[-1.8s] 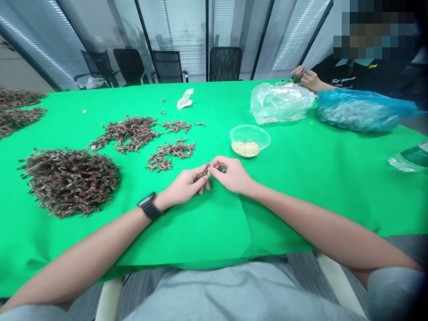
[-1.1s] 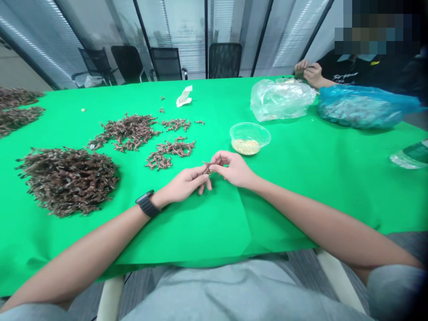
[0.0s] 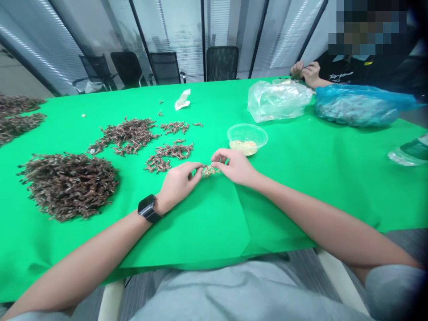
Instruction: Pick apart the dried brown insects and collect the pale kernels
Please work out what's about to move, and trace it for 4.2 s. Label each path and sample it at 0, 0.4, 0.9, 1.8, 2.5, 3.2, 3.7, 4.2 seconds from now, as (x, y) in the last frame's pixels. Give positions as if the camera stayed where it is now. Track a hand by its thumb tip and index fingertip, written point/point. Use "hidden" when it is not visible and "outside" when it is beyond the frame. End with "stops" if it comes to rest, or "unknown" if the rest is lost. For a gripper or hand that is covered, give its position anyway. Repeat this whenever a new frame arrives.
left hand: (202, 171)/(203, 168) (199, 162)/(196, 167) (200, 164)/(196, 167) (205, 165)/(202, 169) (197, 162)/(199, 167) (199, 164)/(201, 168) stops
right hand: (212, 165)/(213, 165) (219, 170)/(220, 173) (218, 169)/(218, 172) (210, 166)/(211, 169) (208, 169)/(207, 169) (206, 170)/(207, 172) (207, 173)/(208, 172) (209, 176)/(208, 175)

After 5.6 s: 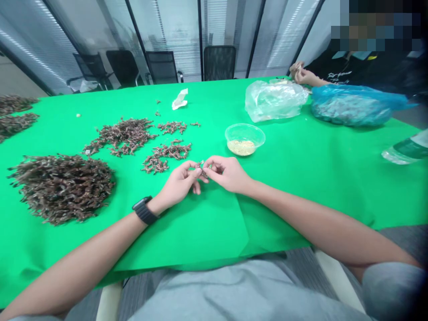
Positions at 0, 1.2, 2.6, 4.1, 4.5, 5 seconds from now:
left hand: (204, 170)/(200, 171) (209, 177)/(209, 182) (207, 179)/(203, 184) (206, 179)/(203, 181) (205, 176)/(204, 183) (204, 181)/(201, 179)

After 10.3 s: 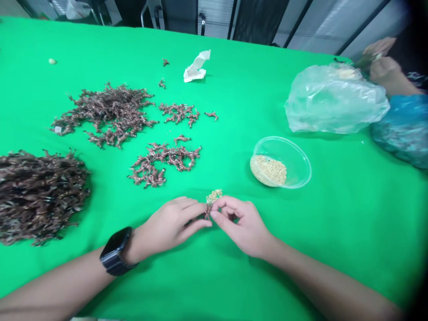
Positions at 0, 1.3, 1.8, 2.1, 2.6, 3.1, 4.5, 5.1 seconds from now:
dried brown insect: (208, 211) (217, 199) (218, 204) (218, 204) (217, 202) (219, 208) stops
left hand: (210, 226)/(208, 219) (221, 214)/(217, 208) (222, 219)/(217, 213) (222, 218)/(218, 210) (221, 215)/(216, 210) (221, 220)/(217, 214) (215, 215)/(216, 216) (219, 220)/(217, 213)
right hand: (212, 214)/(214, 218) (222, 206)/(224, 203) (223, 210)/(222, 207) (223, 211)/(225, 209) (222, 208)/(221, 214) (224, 215)/(226, 224) (225, 215)/(226, 227) (227, 211)/(231, 225)

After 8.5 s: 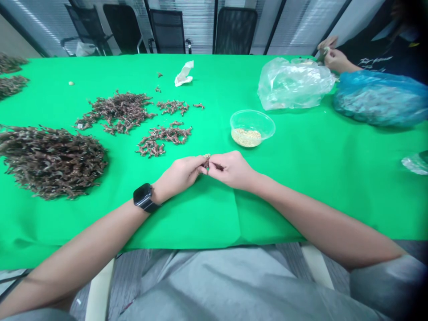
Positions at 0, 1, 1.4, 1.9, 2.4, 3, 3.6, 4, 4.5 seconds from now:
dried brown insect: (207, 165) (207, 162) (207, 162) (207, 163) (207, 162) (203, 156) stops
left hand: (206, 169)/(210, 168) (208, 166)/(205, 172) (207, 166)/(205, 171) (202, 165)/(207, 165) (206, 166)/(207, 170) (209, 163)/(200, 167) (204, 162)/(204, 167) (205, 164)/(204, 174) (207, 163)/(206, 174)
right hand: (209, 168)/(217, 175) (211, 164)/(217, 174) (211, 164)/(215, 174) (211, 164)/(218, 168) (211, 167)/(216, 171) (210, 155)/(210, 164) (207, 159)/(208, 161) (208, 162)/(210, 164) (209, 162)/(211, 163)

